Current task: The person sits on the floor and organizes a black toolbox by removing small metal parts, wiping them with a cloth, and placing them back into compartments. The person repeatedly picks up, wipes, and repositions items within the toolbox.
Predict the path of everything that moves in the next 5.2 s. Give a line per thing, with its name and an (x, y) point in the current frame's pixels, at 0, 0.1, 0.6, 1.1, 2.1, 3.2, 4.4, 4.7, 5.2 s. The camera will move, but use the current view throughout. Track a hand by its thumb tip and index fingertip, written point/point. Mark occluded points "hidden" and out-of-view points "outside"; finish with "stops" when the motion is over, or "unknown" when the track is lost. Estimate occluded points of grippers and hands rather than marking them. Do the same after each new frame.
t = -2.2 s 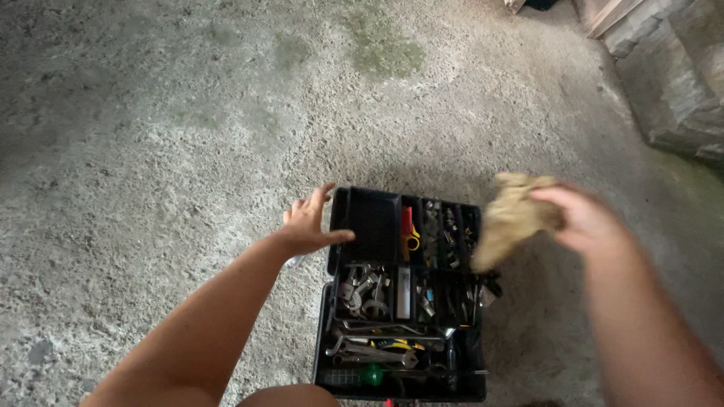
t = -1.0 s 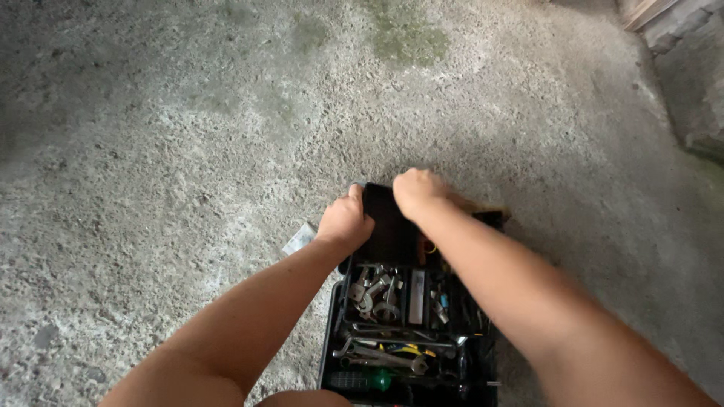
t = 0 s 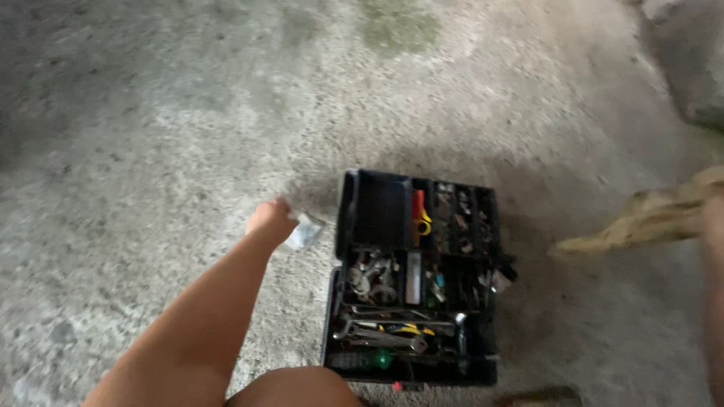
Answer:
tan cloth rag: (598, 239) (627, 252) (579, 312) stops
flat translucent plastic packet: (303, 232) (303, 232) (306, 234) (306, 237) (314, 212) (331, 178) (372, 231) stops
left hand: (295, 221)/(284, 210) (300, 234)/(282, 216) (311, 246)/(289, 226) (304, 236)/(289, 226) (311, 212)/(306, 210) (329, 177)/(328, 176) (356, 216)/(357, 214) (353, 212)/(351, 205) (344, 201)/(344, 195)

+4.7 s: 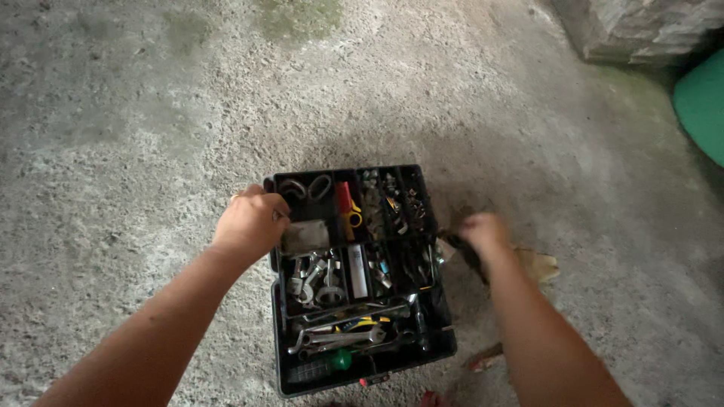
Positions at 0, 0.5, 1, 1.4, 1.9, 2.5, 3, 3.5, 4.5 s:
clear bag of silver hardware: (445, 250) (451, 260) (456, 193) (308, 223) (312, 221) (317, 224) (319, 223) (318, 227) (318, 234)
small black tape roll: hidden hidden hidden hidden hidden hidden hidden (447, 191) (322, 212)
left hand: (285, 221)/(283, 214) (274, 211)/(272, 205) (274, 210)/(270, 202) (282, 216)/(281, 208) (297, 214)/(301, 201) (306, 222)/(297, 215) (317, 239)/(311, 209) (329, 240)/(323, 227) (301, 233)/(299, 226)
right hand: (458, 227)/(464, 221) (456, 248)/(454, 238) (464, 199)/(461, 192) (320, 212)/(318, 206) (330, 210)/(328, 200) (374, 184)/(374, 180) (469, 240)/(468, 228) (432, 195)/(441, 183) (330, 216)/(323, 213)

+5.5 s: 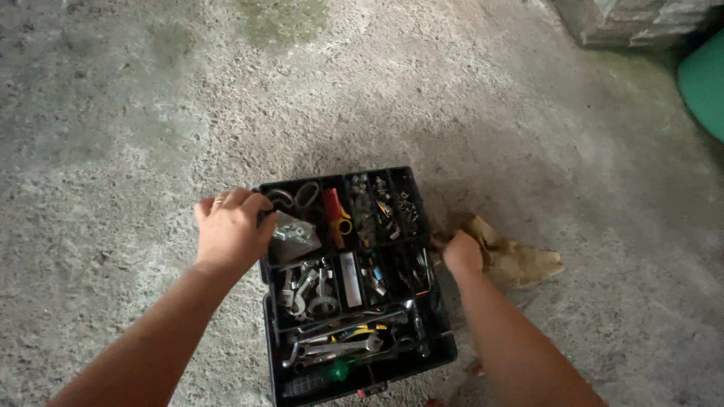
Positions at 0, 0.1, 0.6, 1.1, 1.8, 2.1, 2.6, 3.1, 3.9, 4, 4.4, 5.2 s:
brownish bag of small parts: (439, 249) (437, 248) (460, 198) (285, 231) (285, 241) (283, 238) (301, 244) (296, 234) stops
left hand: (278, 218)/(265, 208) (273, 217)/(265, 207) (261, 219)/(256, 209) (264, 235)/(261, 226) (274, 243)/(279, 224) (274, 239)/(277, 227) (266, 212)/(259, 211) (229, 261)/(210, 275) outside outside (139, 398)/(124, 401) outside
right hand: (445, 241)/(453, 240) (447, 239)/(453, 239) (452, 208)/(458, 205) (300, 239)/(309, 224) (306, 240)/(301, 222) (317, 235)/(313, 227) (321, 219)/(318, 216) (368, 165)/(365, 166) (471, 175)/(461, 168) (473, 178)/(464, 170) (463, 178)/(454, 174) (335, 253)/(323, 238)

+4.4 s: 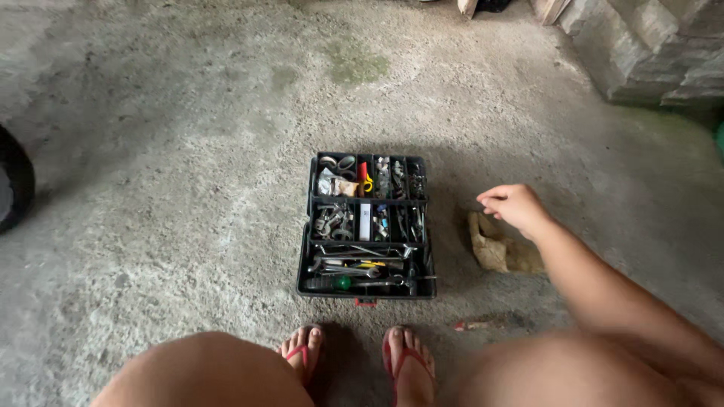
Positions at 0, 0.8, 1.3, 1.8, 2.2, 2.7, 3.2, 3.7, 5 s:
dark metal key: hidden hidden hidden hidden hidden (298, 275) (286, 309) (292, 304) (292, 304)
left hand: (240, 296)/(232, 298) (222, 323)/(206, 322) (211, 326)/(199, 333) (215, 330)/(212, 334) (169, 354)/(176, 343) (181, 347)/(190, 325) (192, 339)/(200, 324) (200, 343)/(209, 328) (197, 338)/(208, 330)
right hand: (483, 201)/(479, 199) (380, 241)/(375, 231) (369, 249)/(357, 237) (384, 237)/(372, 228) (330, 241)/(318, 237) (312, 295)/(298, 280) (300, 295)/(293, 294) (356, 249)/(361, 242) (359, 248)/(364, 240)

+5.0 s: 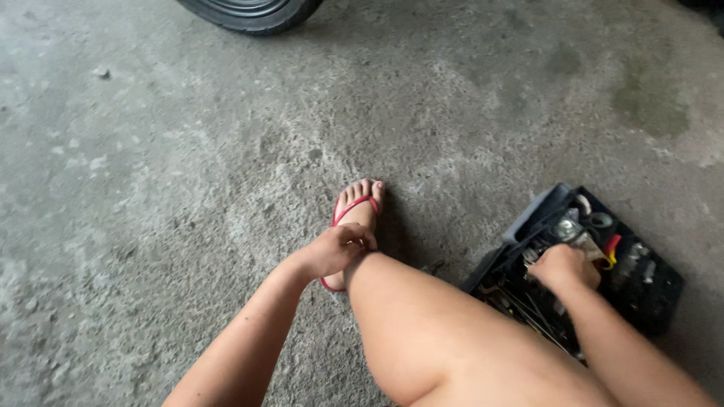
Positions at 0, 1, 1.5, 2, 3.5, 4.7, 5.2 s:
small silver key: (531, 260) (456, 248) (443, 261) (430, 274) stops
silver ring-shaped metal part: hidden hidden hidden hidden (530, 275) (409, 256) (417, 258)
left hand: (359, 252)/(371, 252) (385, 262)/(381, 265) (384, 255)/(387, 260) (398, 248)/(380, 256) (402, 252)/(376, 263) (401, 229)/(393, 222) (395, 224)/(398, 226)
right hand: (529, 271)/(539, 266) (458, 252)/(460, 250) (424, 275)/(426, 276) (537, 263)/(540, 270) (522, 268)/(528, 272) (418, 270)/(424, 271) (456, 254)/(455, 255)

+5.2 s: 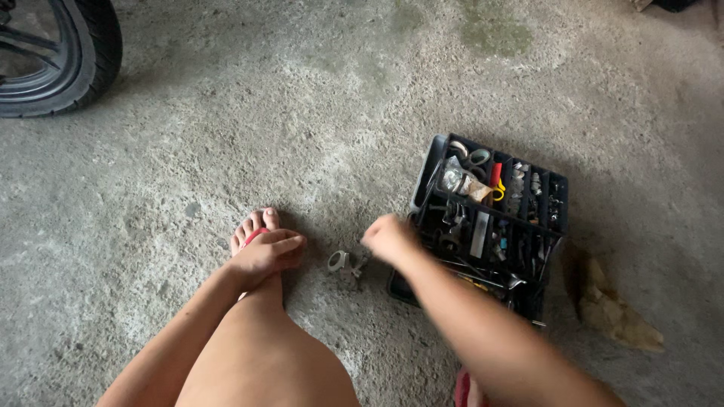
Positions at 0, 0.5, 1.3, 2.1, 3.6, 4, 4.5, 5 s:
flat silver metal piece: hidden hidden hidden hidden hidden hidden (432, 238) (421, 219)
left hand: (297, 244)/(304, 242) (283, 252)/(278, 235) (285, 265)/(270, 233) (284, 271)/(263, 272) (285, 268)/(262, 249) (288, 270)/(265, 259) (287, 269)/(269, 257) (291, 243)/(278, 220)
right hand: (372, 241)/(372, 243) (448, 216)/(443, 211) (456, 212)/(454, 206) (357, 233)/(360, 242) (436, 246)/(451, 234) (440, 246)/(448, 239) (441, 246)/(443, 236) (433, 234)/(433, 224)

